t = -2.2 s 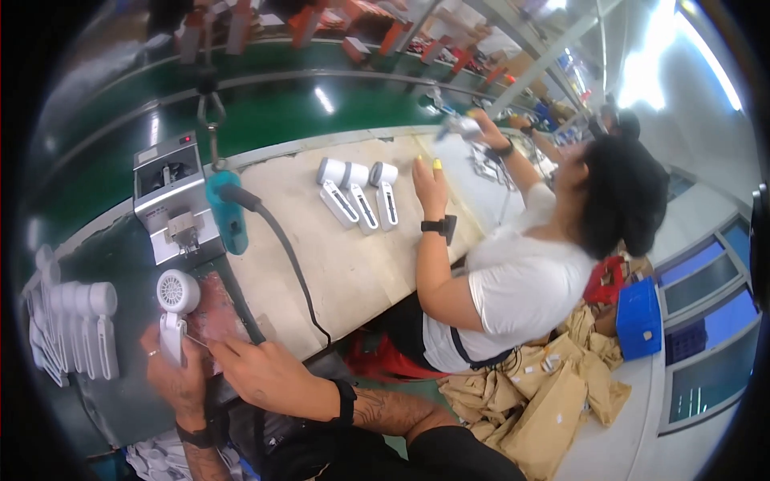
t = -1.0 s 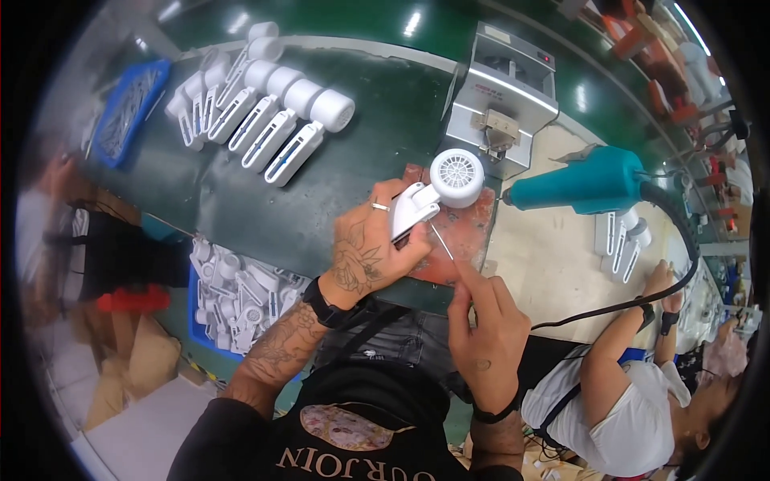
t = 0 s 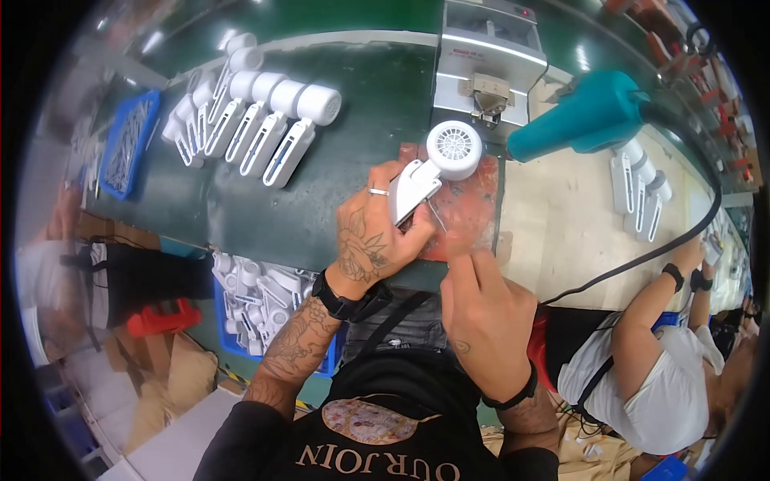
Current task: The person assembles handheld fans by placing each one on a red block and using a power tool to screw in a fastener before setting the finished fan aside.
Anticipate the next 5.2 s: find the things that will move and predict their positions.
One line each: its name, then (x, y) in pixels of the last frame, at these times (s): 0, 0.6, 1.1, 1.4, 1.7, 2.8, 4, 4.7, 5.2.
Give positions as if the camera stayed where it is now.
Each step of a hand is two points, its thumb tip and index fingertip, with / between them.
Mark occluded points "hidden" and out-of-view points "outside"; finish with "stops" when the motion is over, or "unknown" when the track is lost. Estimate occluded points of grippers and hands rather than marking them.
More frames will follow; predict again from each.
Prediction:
teal electric screwdriver: (580, 118) (580, 118) (580, 118) (580, 118) (580, 118) (636, 206) (585, 168) (620, 324) (618, 315)
thin metal pry tool: (438, 219) (446, 219) (436, 218) (434, 215) (488, 249) (490, 255) stops
white handheld fan: (427, 174) (422, 164) (421, 168) (421, 167) (422, 172) (466, 192) (497, 198) (345, 132) (309, 134)
white handheld fan: (298, 136) (298, 136) (298, 136) (298, 136) (298, 136) (298, 136) (298, 136) (298, 136) (266, 128)
white handheld fan: (271, 129) (271, 129) (271, 129) (271, 129) (271, 129) (271, 129) (271, 129) (271, 129) (243, 116)
white handheld fan: (251, 119) (251, 119) (251, 119) (251, 119) (251, 119) (251, 119) (251, 119) (251, 119) (220, 116)
left hand: (421, 203)/(405, 164) (417, 198)/(396, 161) (416, 200)/(396, 161) (418, 201)/(396, 162) (428, 198)/(395, 164) (446, 206)/(455, 161) (493, 215)/(491, 179) (347, 171)/(350, 131) (364, 115)/(340, 84)
right hand: (458, 278)/(454, 246) (462, 278)/(462, 248) (458, 278)/(460, 234) (456, 268)/(453, 235) (482, 285)/(492, 252) (609, 212)/(597, 159) (582, 174)/(546, 166) (619, 349)/(583, 281) (605, 333)/(579, 272)

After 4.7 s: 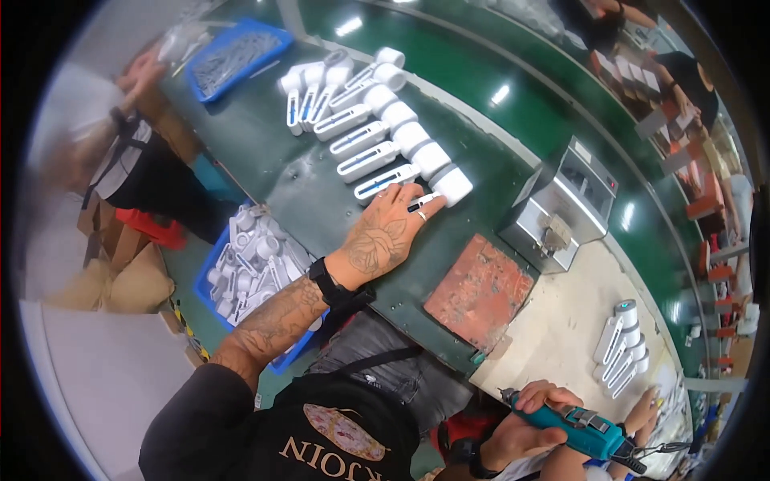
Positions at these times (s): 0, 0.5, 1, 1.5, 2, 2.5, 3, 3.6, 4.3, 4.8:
teal electric screwdriver: (571, 424) (569, 418) (573, 432) (567, 438) (576, 438) (605, 383) (624, 226) (618, 293) (608, 282) (621, 232)
white handheld fan: (437, 196) (403, 176) (411, 148) (375, 150) stops
white handheld fan: (614, 333) (614, 333) (614, 333) (614, 333) (613, 318) (520, 312) (512, 299) (521, 300) (523, 301) (516, 302)
white handheld fan: (401, 174) (371, 146) (364, 141) (355, 136) stops
white handheld fan: (381, 152) (363, 124) hidden hidden hidden hidden hidden hidden hidden hidden
white handheld fan: (373, 130) (347, 109) hidden hidden hidden hidden hidden hidden hidden hidden
left hand: (420, 227)/(443, 199) (452, 189)/(450, 153) (426, 152)/(420, 120) (608, 334)/(600, 312) (604, 327)/(599, 307) (508, 316)/(517, 300) (505, 314)/(522, 282) stops
right hand: (563, 442)/(553, 392) (556, 430)/(551, 385) (558, 439)/(557, 398) (546, 438)/(558, 394) (562, 428)/(571, 394) (604, 380)/(587, 357) (615, 205)/(590, 207) (609, 268)/(589, 253) (590, 257)/(572, 263) (604, 209)/(583, 215)

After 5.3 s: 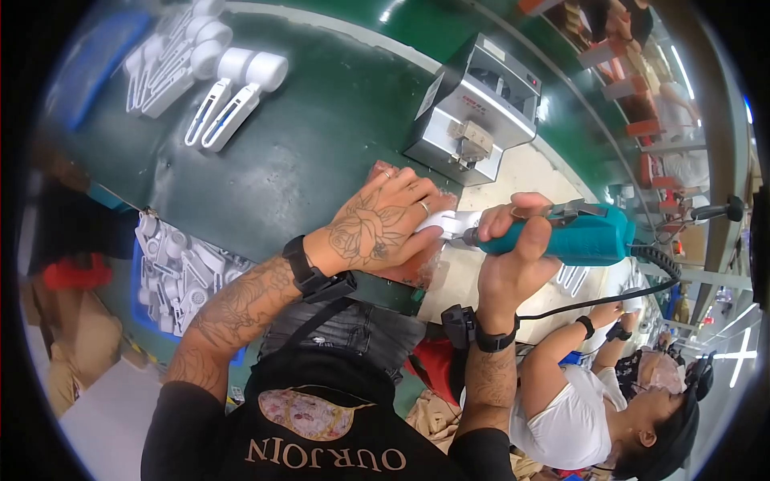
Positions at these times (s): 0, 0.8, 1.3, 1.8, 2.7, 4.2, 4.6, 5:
teal electric screwdriver: (562, 234) (568, 290) (520, 329) (528, 350) (561, 306) (561, 213) (544, 205) (590, 169)
white handheld fan: (449, 224) (458, 241) (290, 94) (269, 112) stops
white handheld fan: (568, 250) (568, 250) (568, 250) (562, 240) (489, 252) (450, 235) (444, 235) (457, 235)
left hand: (432, 234)/(445, 202) (421, 255)/(446, 234) (307, 134)/(323, 95) (565, 256)/(551, 224) (462, 260)/(470, 241) (435, 248)/(447, 207) (430, 245)/(448, 207) (438, 247)/(450, 211)
right hand: (546, 222)/(516, 198) (545, 278)/(525, 252) (490, 338)/(487, 300) (498, 353)/(498, 320) (543, 292)/(532, 265) (550, 206)/(515, 183) (511, 196)/(492, 191) (577, 144)/(542, 128)

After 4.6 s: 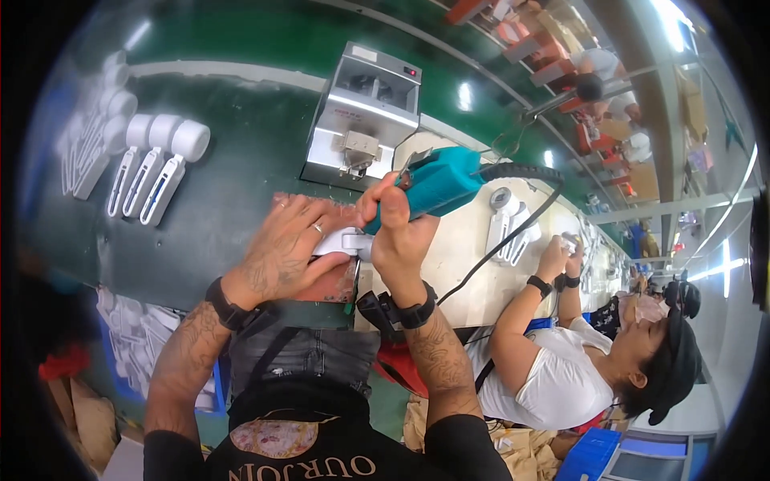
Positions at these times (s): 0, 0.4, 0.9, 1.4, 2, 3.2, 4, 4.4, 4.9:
teal electric screwdriver: (431, 188) (467, 138) (420, 130) (450, 218) (438, 221) (475, 320) (519, 296) (465, 134) (417, 130)
white handheld fan: (349, 243) (362, 240) (348, 240) (354, 239) (345, 244) (193, 180) stops
white handheld fan: (499, 219) (499, 219) (499, 219) (499, 219) (499, 219) (496, 209) (377, 257) (361, 241) (351, 241)
left hand: (341, 256)/(349, 215) (349, 255)/(352, 219) (337, 252)/(341, 218) (341, 249)/(348, 217) (335, 252)/(351, 224) (507, 225)/(488, 206) (360, 268)/(361, 246) (350, 254)/(350, 220) (347, 257)/(349, 216)
right hand: (389, 190)/(379, 190) (441, 118)/(411, 114) (394, 117)/(375, 128) (428, 221)/(397, 197) (395, 218)/(384, 213) (448, 339)/(437, 303) (521, 311)/(477, 256) (453, 120)/(414, 106) (397, 120)/(376, 129)

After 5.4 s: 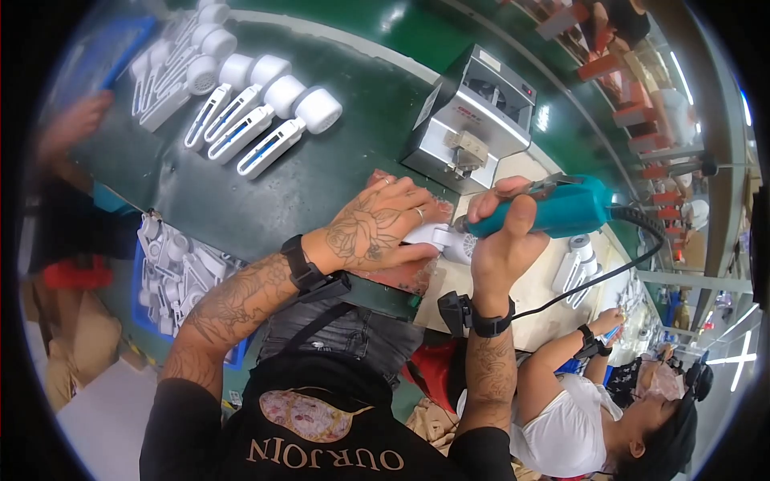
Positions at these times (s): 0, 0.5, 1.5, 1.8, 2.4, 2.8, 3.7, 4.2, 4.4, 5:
teal electric screwdriver: (544, 210) (544, 197) (551, 239) (540, 232) (552, 336) (556, 348) (557, 372) (571, 324) (593, 255) (551, 136)
white handheld fan: (439, 238) (442, 237) (438, 235) (436, 233) (391, 212) (179, 127) (173, 145) stops
white handheld fan: (573, 265) (573, 265) hidden hidden hidden hidden (572, 255) (452, 247) (444, 245) (437, 240)
left hand: (431, 252)/(438, 217) (432, 250)/(436, 214) (423, 242)/(430, 215) (424, 240)/(435, 211) (363, 225)/(373, 195) (176, 147)/(170, 125) (567, 265)/(556, 245) (437, 254)/(441, 230) (428, 252)/(430, 225) (435, 257)/(441, 227)
right hand: (529, 198)/(500, 186) (529, 175)/(500, 175) (534, 234)/(507, 203) (517, 222)/(491, 216) (566, 351)/(536, 298) (548, 358)/(531, 309) (540, 379)/(532, 337) (571, 339)/(545, 276) (603, 262)/(565, 198) (530, 120)/(503, 122)

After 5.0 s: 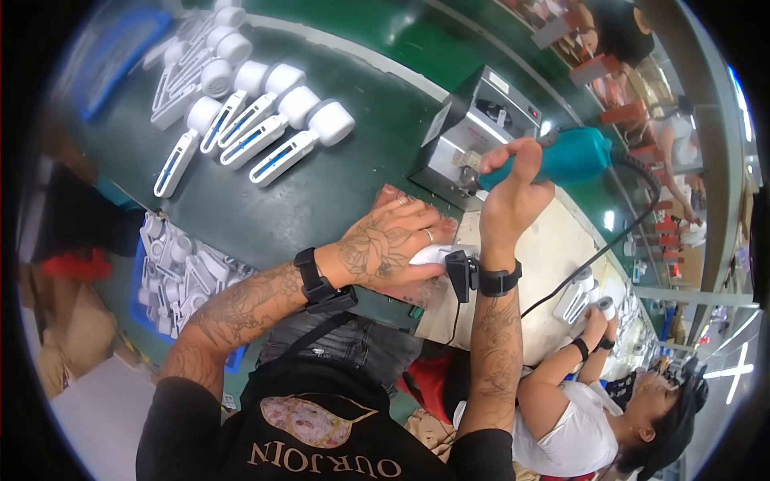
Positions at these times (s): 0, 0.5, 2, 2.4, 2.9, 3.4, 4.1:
teal electric screwdriver: (553, 160) (551, 238) (558, 210) (544, 268) (532, 261) (541, 366) (545, 383)
white handheld fan: (440, 255) (448, 260) (446, 258) (442, 255) (434, 254) (167, 100) hidden
left hand: (438, 271)/(445, 242) (435, 271)/(441, 235) (427, 263)/(441, 232) (427, 264)/(434, 240) (427, 263)/(443, 233) (174, 129)/(165, 107) (543, 270)/(522, 249)
right hand: (535, 145)/(509, 145) (538, 235)/(510, 205) (538, 187)/(512, 179) (527, 262)/(503, 235) (508, 255)/(492, 243) (544, 385)/(525, 332) (527, 395)/(516, 350)

